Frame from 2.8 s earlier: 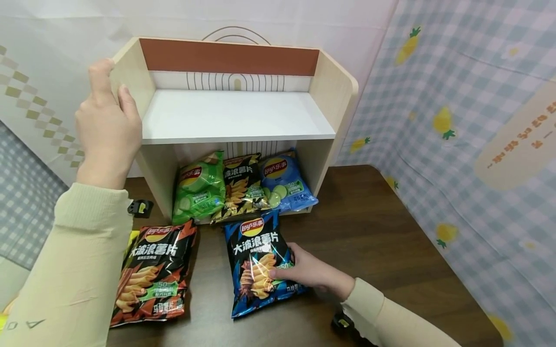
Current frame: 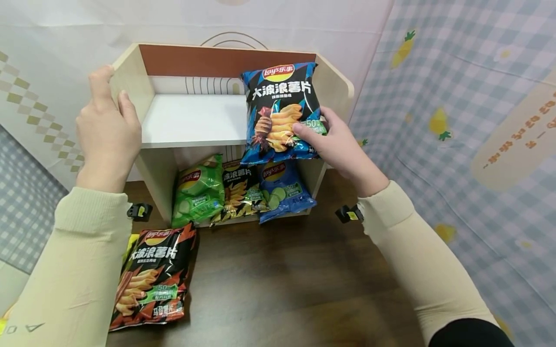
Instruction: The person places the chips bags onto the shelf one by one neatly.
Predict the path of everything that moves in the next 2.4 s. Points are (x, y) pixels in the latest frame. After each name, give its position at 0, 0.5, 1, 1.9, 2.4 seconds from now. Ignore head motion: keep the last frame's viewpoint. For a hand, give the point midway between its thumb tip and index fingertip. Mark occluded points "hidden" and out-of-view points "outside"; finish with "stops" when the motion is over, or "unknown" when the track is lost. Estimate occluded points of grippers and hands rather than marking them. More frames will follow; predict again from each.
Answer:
blue and black Lay's wavy chips bag: (281, 112) (282, 113) (285, 114) (293, 100) (294, 104)
right hand: (304, 114) (319, 113) (262, 140) (277, 119) (284, 124)

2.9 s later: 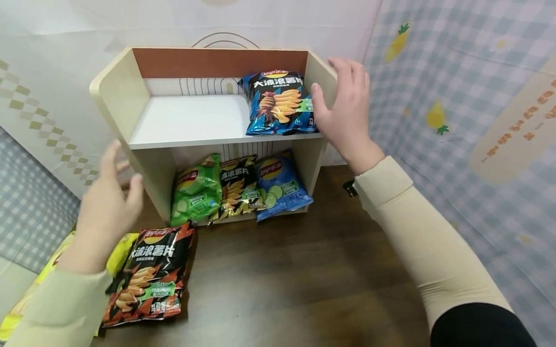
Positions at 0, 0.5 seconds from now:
left hand: (131, 157) (163, 239)
right hand: (322, 72) (325, 60)

